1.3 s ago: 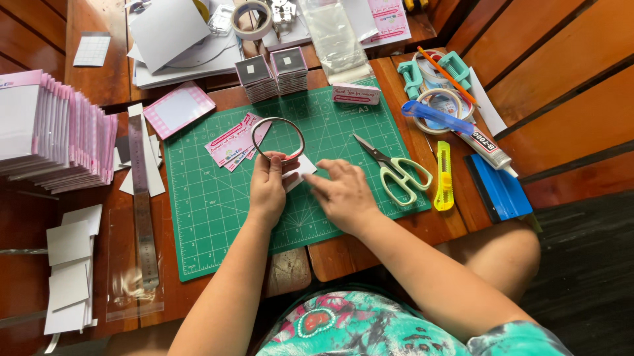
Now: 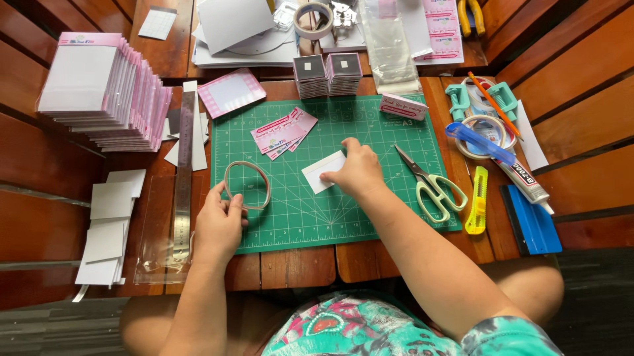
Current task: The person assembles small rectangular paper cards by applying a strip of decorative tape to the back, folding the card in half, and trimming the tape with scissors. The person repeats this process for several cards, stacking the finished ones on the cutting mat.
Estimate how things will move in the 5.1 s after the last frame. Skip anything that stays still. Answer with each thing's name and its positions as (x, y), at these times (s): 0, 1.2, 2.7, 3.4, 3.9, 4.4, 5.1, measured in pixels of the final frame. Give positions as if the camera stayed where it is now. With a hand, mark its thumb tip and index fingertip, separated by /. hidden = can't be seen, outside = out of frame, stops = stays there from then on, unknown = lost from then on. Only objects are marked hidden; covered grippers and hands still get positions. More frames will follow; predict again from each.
small pink printed card with white back: (325, 172) (335, 187) (339, 178) (344, 179) stops
left hand: (238, 196)/(225, 183) (334, 211)/(327, 171) (329, 181)/(333, 167) (334, 183)/(336, 169) (331, 178)/(339, 171) (335, 172)/(339, 174) (343, 178)/(336, 178)
right hand: (322, 179)/(346, 145) (344, 210)/(342, 170) (348, 178)/(348, 168) (356, 181)/(358, 171) (353, 175)/(351, 168) (352, 173)/(349, 172) (341, 182)/(348, 173)

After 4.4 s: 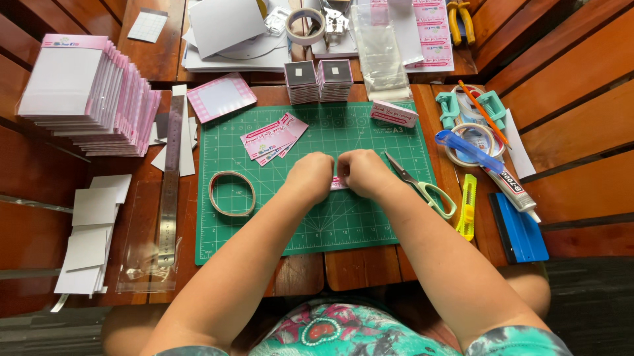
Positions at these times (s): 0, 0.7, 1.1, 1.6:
left hand: (325, 178)/(330, 180) (333, 184)/(326, 185) (330, 186)/(328, 186) (345, 188)/(326, 181)
right hand: (343, 180)/(340, 179) (332, 188)/(338, 180) (342, 188)/(340, 179) (356, 189)/(347, 172)

